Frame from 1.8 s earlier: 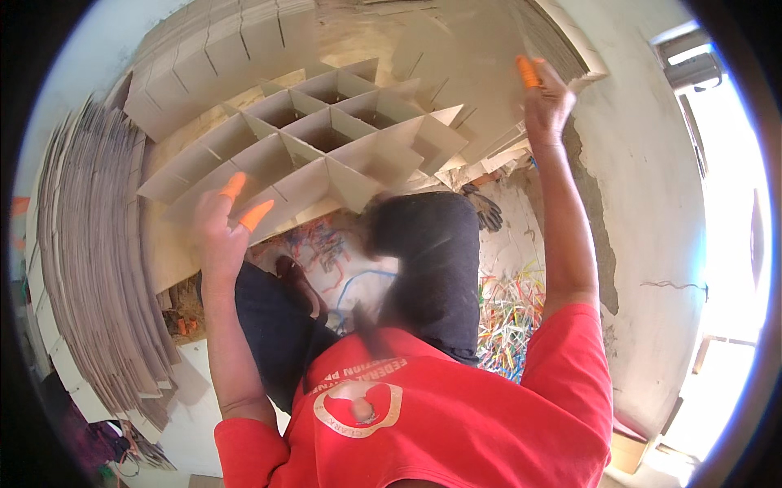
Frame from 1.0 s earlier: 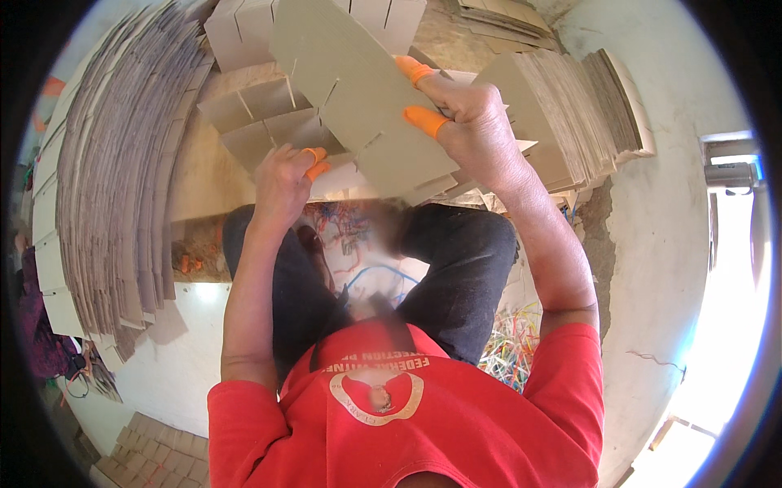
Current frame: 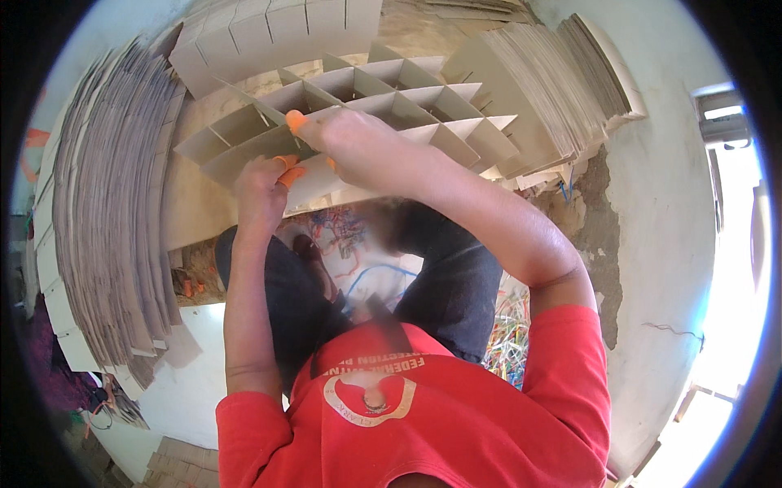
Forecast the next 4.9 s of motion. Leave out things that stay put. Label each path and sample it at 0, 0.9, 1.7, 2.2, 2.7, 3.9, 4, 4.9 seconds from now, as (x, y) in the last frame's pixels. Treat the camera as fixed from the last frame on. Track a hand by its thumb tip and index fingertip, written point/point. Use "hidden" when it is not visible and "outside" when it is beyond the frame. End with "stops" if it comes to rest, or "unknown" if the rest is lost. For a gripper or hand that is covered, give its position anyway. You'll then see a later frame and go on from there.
cardboard divider grid: (360, 112) (359, 120) (354, 129) (240, 163) (328, 112) (185, 153) (118, 155) (67, 186)
short slotted cardboard sheet: (279, 122) (319, 155) (319, 155) hidden hidden hidden hidden hidden
short slotted cardboard sheet: hidden (516, 101) (513, 56) (237, 131) (231, 149) hidden hidden hidden
left hand: (298, 172)/(294, 161) (291, 174)/(285, 155) (262, 195)/(247, 174) (269, 192)/(264, 180) (272, 189)/(267, 180) (165, 207)/(156, 179) (82, 267)/(59, 239) (84, 219)/(71, 213)
right hand: (332, 149)/(308, 127) (439, 108)/(436, 79) (544, 66)/(567, 50) (323, 125)/(312, 75) (302, 157)/(285, 140) (555, 74)/(564, 69) (535, 92)/(548, 79) (532, 94)/(541, 91)

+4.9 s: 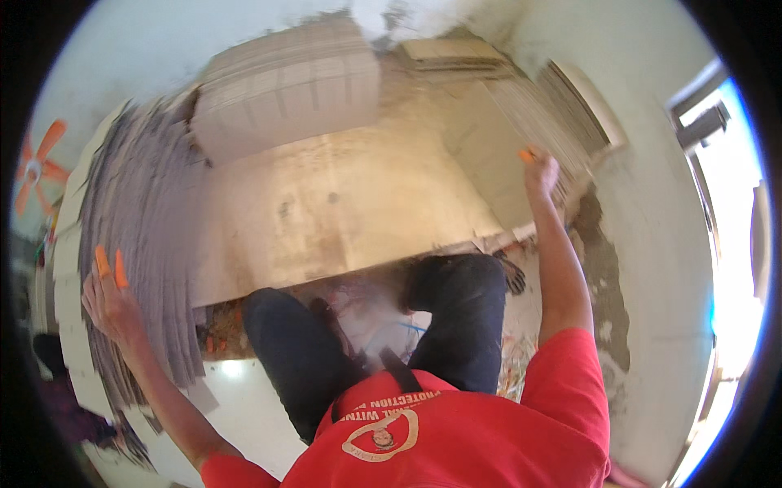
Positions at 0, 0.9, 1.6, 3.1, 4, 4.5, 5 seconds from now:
short slotted cardboard sheet: (491, 156) (449, 100) (420, 83) (424, 95) (405, 83) (397, 81) (394, 85)
long slotted cardboard strip: hidden (293, 111) (299, 112) (324, 161) (371, 173) stops
left hand: (113, 266)/(101, 258) (291, 127)/(281, 104) (312, 90)/(312, 83) (366, 148)/(371, 141) (324, 98)/(321, 75) (318, 88)/(324, 76) (331, 98)/(336, 95)
right hand: (519, 152)/(527, 148) (496, 119)/(505, 109) (460, 110)/(473, 95) (443, 118)/(451, 100) (434, 163)/(432, 111) (433, 159)/(429, 109) (426, 158)/(425, 110)

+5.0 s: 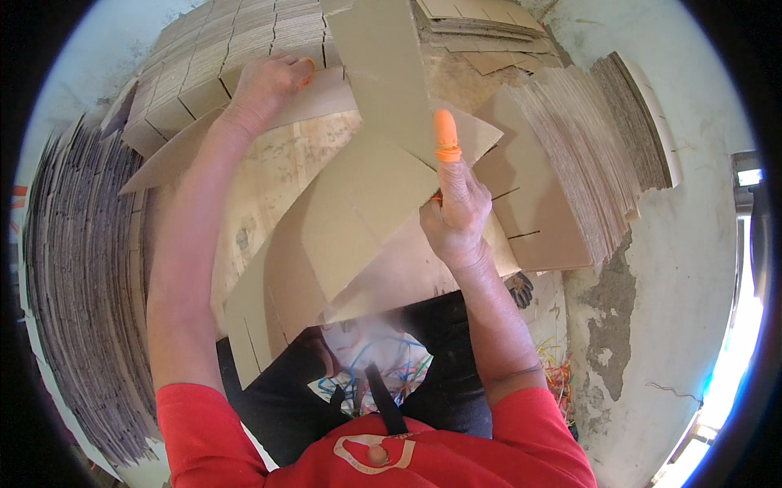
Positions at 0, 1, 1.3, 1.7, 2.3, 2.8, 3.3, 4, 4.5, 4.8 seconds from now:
short slotted cardboard sheet: (385, 73) (355, 62) (371, 65) (359, 59) (385, 94) (422, 185) (443, 230) stops
long slotted cardboard strip: (348, 220) (354, 241) (351, 248) (350, 254) (336, 261) (364, 304) (377, 338) (379, 324) (357, 334) (354, 349)
long slotted cardboard strip: (257, 112) (311, 176) (314, 178) (309, 181) (298, 203) (311, 274) (311, 274) (311, 274) (311, 274) (303, 266)
long slotted cardboard strip: hidden (249, 107) (253, 101) (248, 108) (252, 118) (300, 203) (289, 309) stops
short slotted cardboard sheet: (532, 195) (532, 195) (532, 195) (532, 195) (532, 195) (532, 195) (532, 195) (577, 229) (437, 225) (434, 224)
left hand: (295, 77)/(301, 73) (280, 61)/(276, 35) (276, 59)/(274, 49) (272, 61)/(280, 45) (316, 73)/(313, 71) (314, 183)/(301, 158) (291, 323)/(273, 298) (305, 302)/(294, 291) (311, 305)/(303, 292) (288, 228)/(278, 214)
right hand: (438, 185)/(443, 117) (436, 199)/(420, 135) (433, 192)/(427, 132) (439, 194)/(428, 134) (439, 206)/(425, 143) (472, 245)/(451, 200) (565, 211)/(582, 196) (633, 228)/(651, 199) (526, 259)/(544, 213) (519, 258)/(535, 213)

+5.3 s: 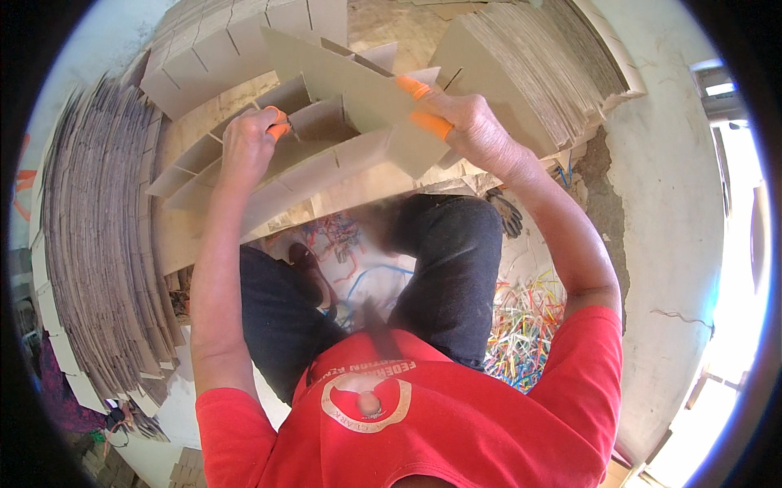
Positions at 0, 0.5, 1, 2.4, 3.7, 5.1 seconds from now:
long slotted cardboard strip: (324, 174) (324, 174) (324, 174) (324, 174) (294, 187) (321, 176)
long slotted cardboard strip: (299, 128) (302, 123) (295, 135) (285, 136) stops
short slotted cardboard sheet: (364, 95) (363, 93) (349, 100) (374, 118) stops
short slotted cardboard sheet: (489, 79) (489, 79) (489, 79) (484, 73) (291, 125) (318, 135)
short slotted cardboard sheet: hidden hidden hidden hidden (451, 70) (479, 80)
left hand: (283, 125)/(281, 119) (297, 119)/(286, 113) (290, 111)/(289, 105) (355, 59)/(343, 26) (292, 173)/(292, 165) (266, 195)/(246, 174)
right hand: (423, 120)/(403, 92) (414, 110)/(380, 78) (425, 153)/(392, 116) (525, 99)/(538, 95) (341, 119)/(313, 91) (519, 81)/(526, 70)

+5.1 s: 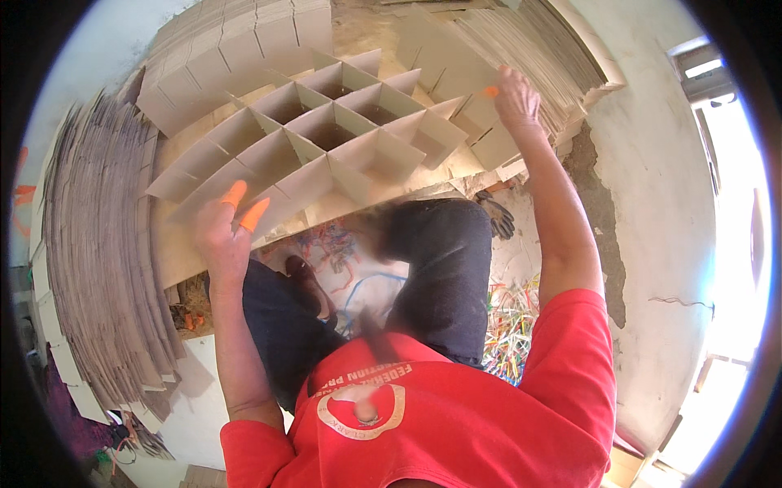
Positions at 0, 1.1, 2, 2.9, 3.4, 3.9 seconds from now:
long slotted cardboard strip: (312, 183) (287, 197) (276, 206) (316, 180) (317, 179) (263, 215)
short slotted cardboard sheet: (458, 85) (315, 88) (245, 147) (267, 175) (267, 175) hidden
short slotted cardboard sheet: hidden hidden (435, 78) (435, 78) (467, 62) (196, 178)
left hand: (260, 206)/(240, 186) (244, 219)/(234, 207) (257, 210)/(247, 199) (256, 210)/(244, 201) (245, 215)/(230, 200) (234, 227)/(226, 219)
right hand: (498, 83)/(504, 72) (406, 69)/(411, 17) (316, 144)/(303, 114) (469, 97)/(473, 74) (515, 68)/(527, 62) (293, 157)/(272, 100)

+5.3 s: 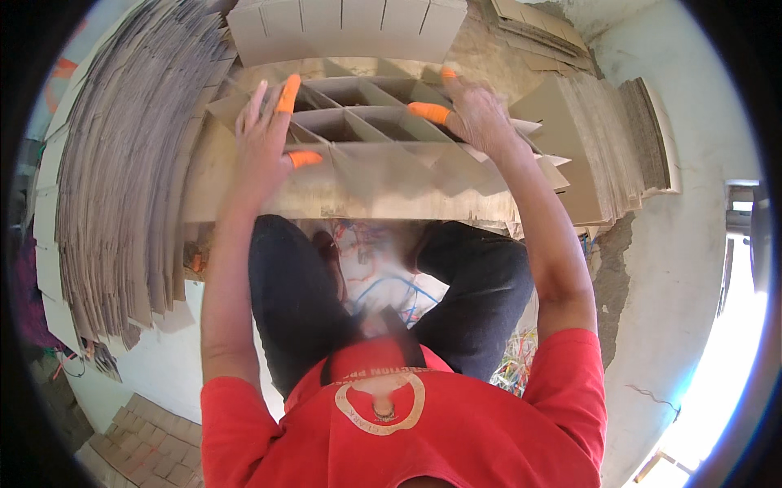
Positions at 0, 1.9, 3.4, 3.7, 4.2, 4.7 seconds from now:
short slotted cardboard sheet: (560, 140) (565, 142) (517, 58) (516, 59) (515, 57) (519, 63)
long slotted cardboard strip: hidden (367, 22) (364, 22) (359, 32) (376, 48) (376, 60)
left hand: (313, 148)/(302, 83) (225, 163)/(223, 145) outside (389, 27)/(393, 17) (402, 50)/(405, 52) (400, 56)/(404, 57)
right hand: (418, 108)/(447, 72) (596, 158)/(601, 155) (531, 84)/(562, 71) (530, 83)/(562, 69) (526, 85)/(560, 65) (535, 86)/(567, 68)

